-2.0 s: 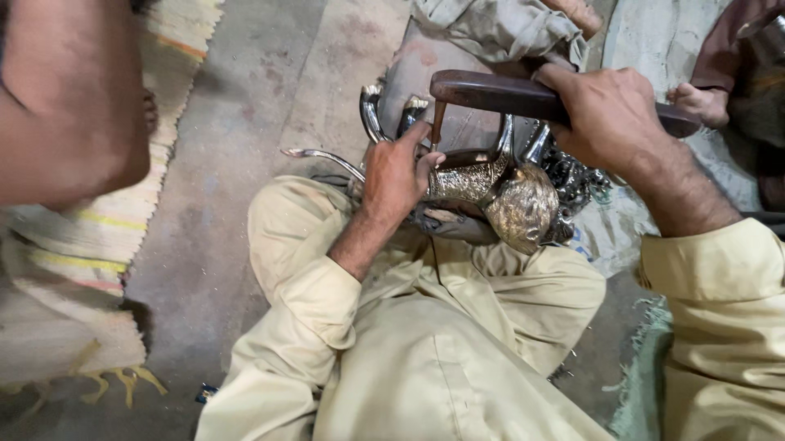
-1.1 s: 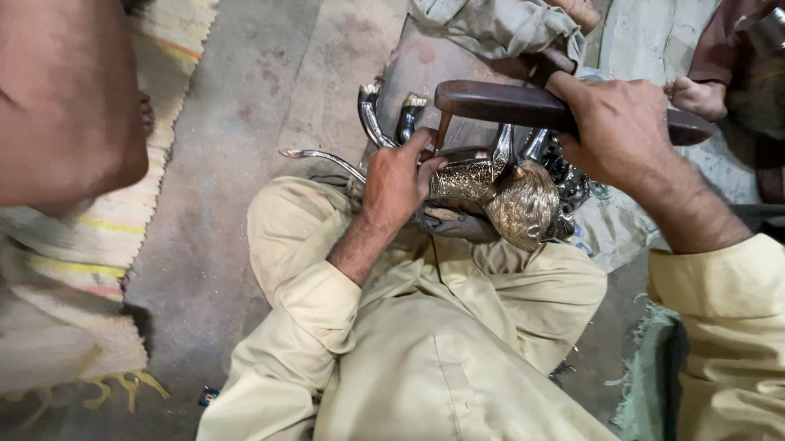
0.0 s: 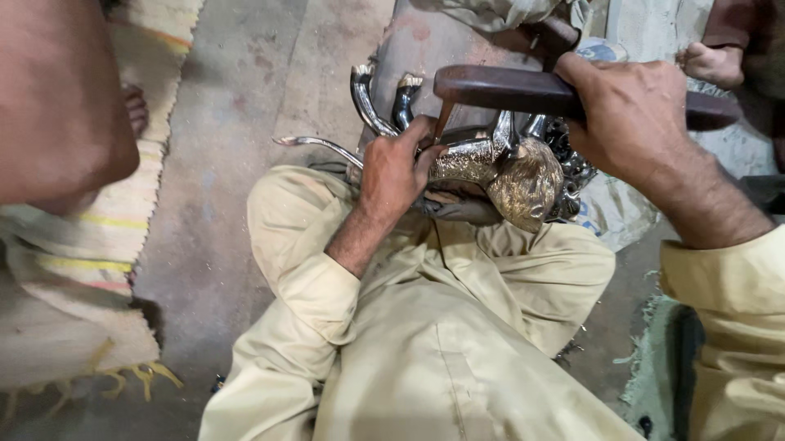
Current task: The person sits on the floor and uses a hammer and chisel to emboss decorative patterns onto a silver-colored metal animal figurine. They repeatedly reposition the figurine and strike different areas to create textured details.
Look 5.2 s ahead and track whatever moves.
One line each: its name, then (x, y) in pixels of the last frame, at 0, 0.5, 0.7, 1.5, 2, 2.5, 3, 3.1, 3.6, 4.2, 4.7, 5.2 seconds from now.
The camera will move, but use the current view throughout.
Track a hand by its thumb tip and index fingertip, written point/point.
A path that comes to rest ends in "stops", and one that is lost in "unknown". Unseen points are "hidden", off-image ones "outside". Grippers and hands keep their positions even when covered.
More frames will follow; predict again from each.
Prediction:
small chisel with brown handle: (438, 132) (435, 142) (435, 142) (394, 137) (250, 223) (339, 171) (416, 141) (418, 142) (416, 143) (408, 152) stops
dark wooden mallet stick: (586, 98) (580, 103) (613, 52) (611, 115) (607, 217) (553, 247) (605, 207) (599, 170) (566, 129) (567, 128) (555, 127) (570, 134)
left hand: (435, 148)/(429, 127) (436, 158)/(430, 136) (436, 157)/(429, 139) (413, 151)/(403, 136) (262, 232)/(256, 222) (355, 189)/(347, 168) (422, 158)/(411, 132) (421, 157)/(414, 134) (420, 156)/(411, 139) (408, 162)/(413, 136) (402, 159)/(407, 137) (412, 158)/(407, 137)
right hand: (577, 119)/(567, 76) (568, 124)/(576, 89) (570, 89)/(593, 65) (566, 160)/(579, 143) (582, 217)/(584, 215) (539, 235)/(538, 238) (579, 220)/(583, 198) (572, 198)/(590, 174) (551, 145)/(550, 103) (556, 138)/(550, 100) (548, 141)/(550, 107) (552, 143)/(549, 107)

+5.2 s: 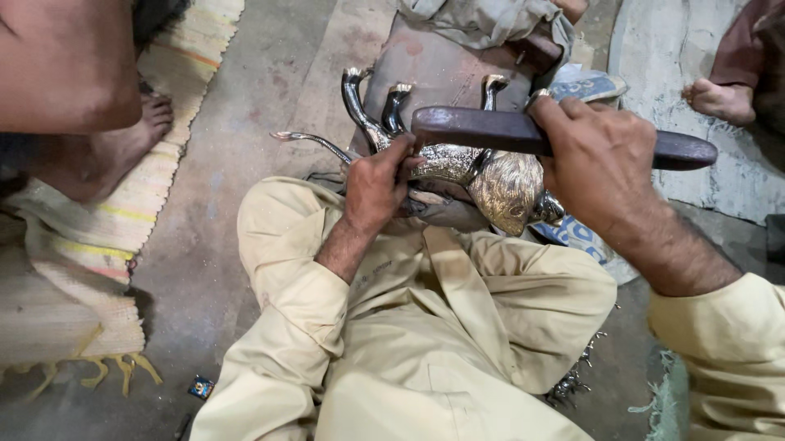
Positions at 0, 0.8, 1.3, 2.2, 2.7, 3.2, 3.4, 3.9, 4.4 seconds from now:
small chisel with brown handle: (413, 151) (415, 153) hidden hidden hidden (418, 178) (418, 182) (418, 185) (373, 170)
dark wooden mallet stick: (563, 137) (540, 121) (563, 149) (561, 157) (554, 160) (535, 169) (536, 174) (539, 186) (576, 188)
left hand: (417, 160)/(412, 139) (410, 164)/(417, 143) (407, 167)/(411, 140) (404, 172)/(414, 157) (406, 170)/(414, 154) (409, 173)/(415, 160) (404, 178)/(416, 161) (405, 181)/(418, 165) (413, 186)/(424, 172)
right hand: (547, 146)/(542, 111) (542, 146)/(540, 116) (552, 155)/(543, 121) (552, 162)/(539, 134) (553, 168)/(539, 145) (546, 174)/(532, 146) (550, 177)/(533, 147) (552, 181)/(542, 156) (550, 194)/(542, 168)

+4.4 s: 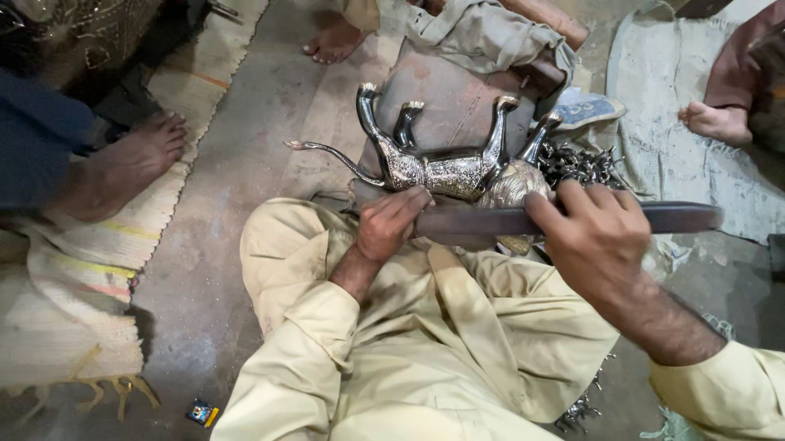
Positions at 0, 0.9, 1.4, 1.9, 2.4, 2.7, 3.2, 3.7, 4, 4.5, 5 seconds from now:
silver metal lion figurine: (454, 173) (454, 173) (520, 183) (754, 229) (532, 197) (523, 176) (526, 176) (556, 194) (550, 227) (475, 248) (478, 224)
small chisel with brown handle: (374, 194) (306, 170) (348, 134) outside (575, 41) (537, 41) (534, 50) (528, 32) outside (442, 86) (375, 91)
dark wooden mallet stick: (568, 219) (504, 325) stops
left hand: (412, 210)/(423, 197) (323, 168)/(329, 174) (365, 125)/(376, 135) outside (584, 58)/(566, 58) (556, 49)/(548, 62) (552, 57)/(545, 70) (549, 37)/(553, 46) (518, 3)/(531, 13) (456, 90)/(468, 100) (393, 88)/(404, 95)
right hand: (544, 222)/(536, 198) (576, 282)/(574, 264) (552, 234)/(562, 215) (576, 288)/(534, 278) (444, 278)/(430, 300) (437, 272)/(423, 297) (447, 267)/(404, 272) (487, 257)/(417, 254) (453, 294)/(400, 293) (432, 315)/(380, 316) (449, 296)/(385, 307)

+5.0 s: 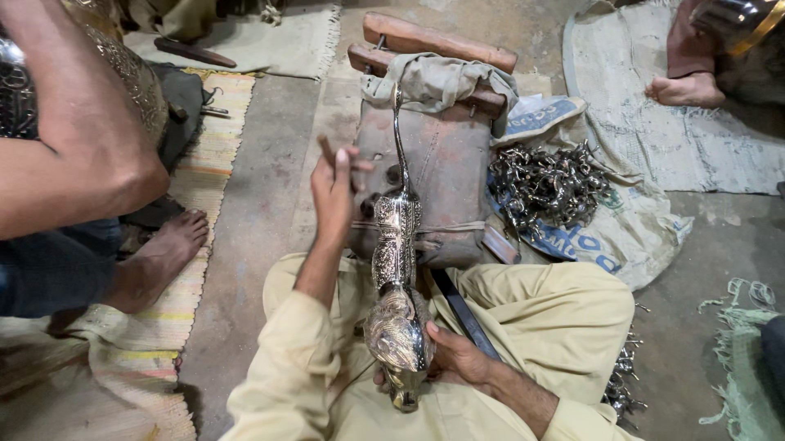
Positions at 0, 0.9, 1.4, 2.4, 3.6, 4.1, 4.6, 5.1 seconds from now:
silver metal lion figurine: (395, 255) (390, 258) (395, 272) (396, 269) (399, 263) (393, 262) (399, 271) (399, 271)
small chisel with brown handle: (331, 159) (298, 323) (293, 367) (355, 381) (359, 338) (343, 334) (316, 264) (329, 263)
left hand: (344, 153)/(358, 154) (305, 317)/(311, 302) (310, 361)/(324, 347) (370, 385)/(384, 369) (372, 346)/(384, 357) (351, 338)/(361, 344) (321, 271)/(324, 262) (343, 275)/(334, 249)
right hand: (432, 319)/(382, 342) (430, 304)/(380, 328) (437, 317)/(386, 333) (441, 321)/(393, 339) (432, 318)/(401, 326) (419, 322)/(386, 333) (434, 299)/(424, 315) (433, 289)/(433, 294)

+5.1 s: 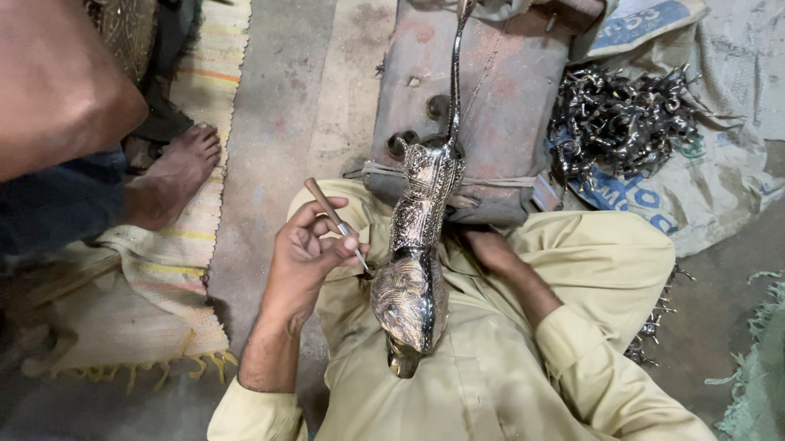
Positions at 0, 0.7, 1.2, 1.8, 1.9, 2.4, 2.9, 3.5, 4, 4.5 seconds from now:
small chisel with brown handle: (339, 223) (448, 214) (451, 215) (451, 218) (450, 210) (450, 217) (446, 216) (441, 214) (436, 211) (429, 208)
dark wooden mallet stick: hidden (610, 263) (601, 148) (575, 193) (583, 166) (565, 156) (579, 165) (591, 160) (585, 144) (558, 126)
left hand: (355, 241)/(344, 203) (447, 239)/(449, 201) (449, 239)/(454, 200) (449, 241)/(451, 208) (449, 240)/(456, 208) (450, 241)/(448, 210) (444, 241)/(444, 216) (440, 237)/(445, 207) (435, 234)/(441, 208) (431, 233)/(436, 207)
right hand: (461, 227)/(460, 230) (611, 284)/(597, 283) (577, 207)/(582, 182) (568, 211)/(562, 175) (561, 198)/(566, 156) (570, 180)/(571, 166) (573, 179)/(572, 154) (587, 172)/(575, 141) (582, 157)/(579, 125) (577, 147)/(566, 116)

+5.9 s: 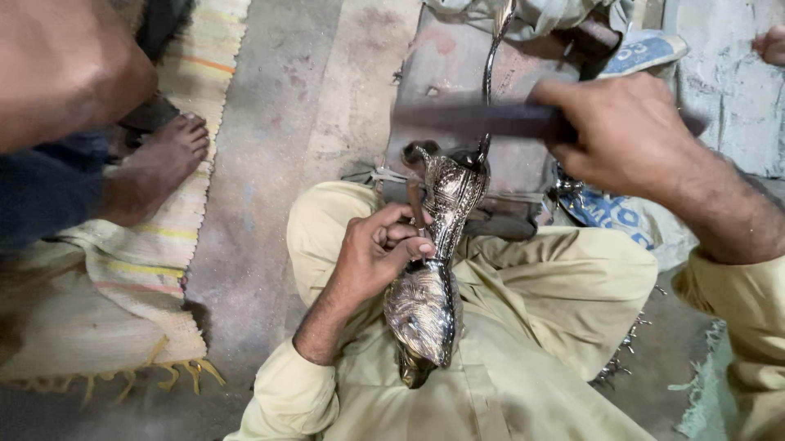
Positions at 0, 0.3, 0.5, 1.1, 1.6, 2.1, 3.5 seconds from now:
small chisel with brown handle: (420, 220) (390, 207) (409, 214) (412, 219) (420, 221) (420, 219) (393, 206)
dark wooden mallet stick: (549, 123) (533, 139) (533, 135) (551, 121) (565, 111) (563, 105) (539, 120)
left hand: (424, 242)/(428, 220) (408, 228)/(406, 206) (418, 237)/(416, 213) (418, 237)/(417, 217) (413, 236)/(418, 213) (413, 236)/(421, 215) (411, 230)/(408, 204)
right hand: (560, 141)/(550, 116) (549, 166)/(544, 134) (522, 176)/(532, 146) (547, 138)/(535, 107) (563, 116)/(546, 93) (556, 122)/(536, 97) (553, 152)/(545, 112)

